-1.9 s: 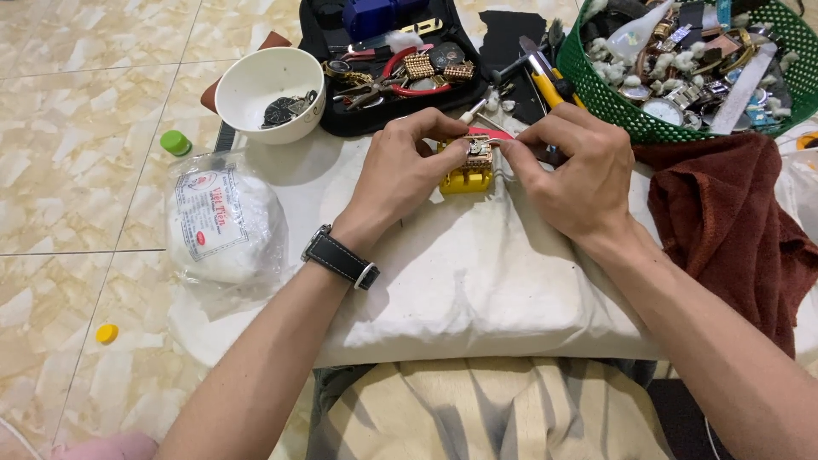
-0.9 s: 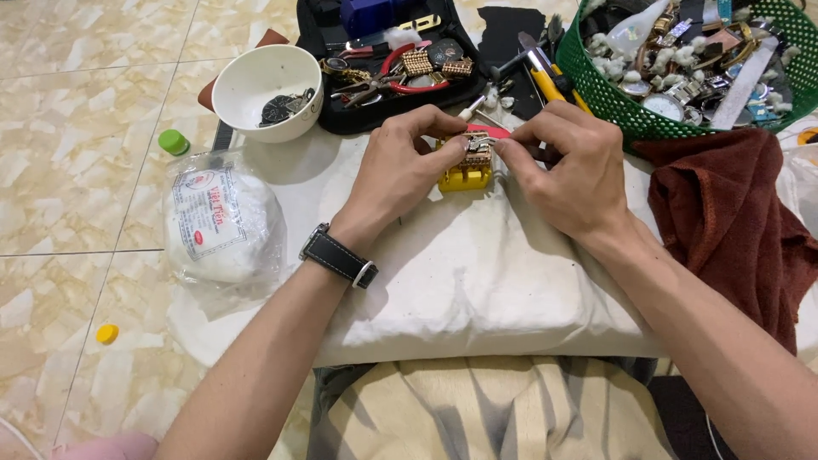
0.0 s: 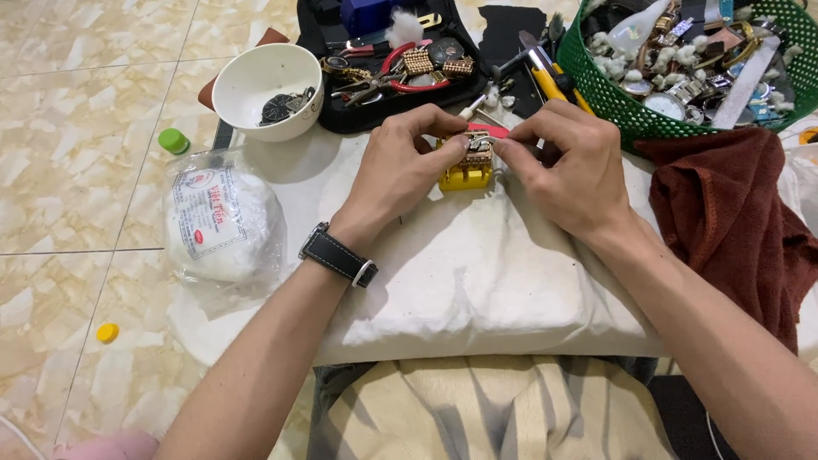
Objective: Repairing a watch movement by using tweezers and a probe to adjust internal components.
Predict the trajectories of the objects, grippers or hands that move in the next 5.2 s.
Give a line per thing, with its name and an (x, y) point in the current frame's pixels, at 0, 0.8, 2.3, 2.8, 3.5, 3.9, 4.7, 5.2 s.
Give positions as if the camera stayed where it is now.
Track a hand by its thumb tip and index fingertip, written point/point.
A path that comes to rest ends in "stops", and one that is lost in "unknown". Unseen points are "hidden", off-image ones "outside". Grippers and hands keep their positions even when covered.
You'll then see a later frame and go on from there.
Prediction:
left hand: (467, 138)/(469, 123) (470, 137)/(469, 123) (459, 163)/(465, 124) (470, 165)/(451, 134) (469, 156)/(461, 126) (472, 160)/(459, 128) stops
right hand: (506, 137)/(509, 141) (508, 138)/(510, 142) (512, 142)/(511, 138) (509, 150)/(506, 135) (511, 150)/(508, 139) stops

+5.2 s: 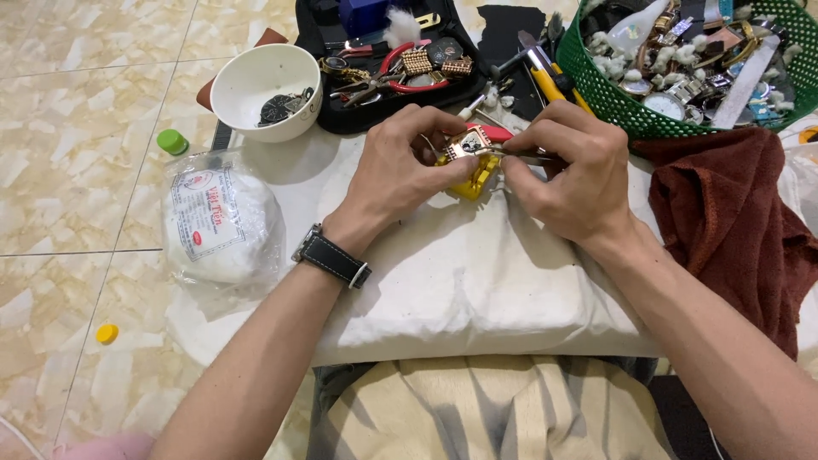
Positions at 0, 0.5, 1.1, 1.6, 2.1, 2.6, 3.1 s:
left hand: (476, 161)/(462, 129) (452, 162)/(463, 111) (472, 165)/(463, 123) (468, 157)/(467, 122) (459, 139)/(464, 116) (466, 135)/(465, 120) (465, 135)/(464, 121)
right hand: (514, 154)/(508, 142) (515, 153)/(508, 143) (525, 141)/(520, 135) (531, 149)/(518, 138) stops

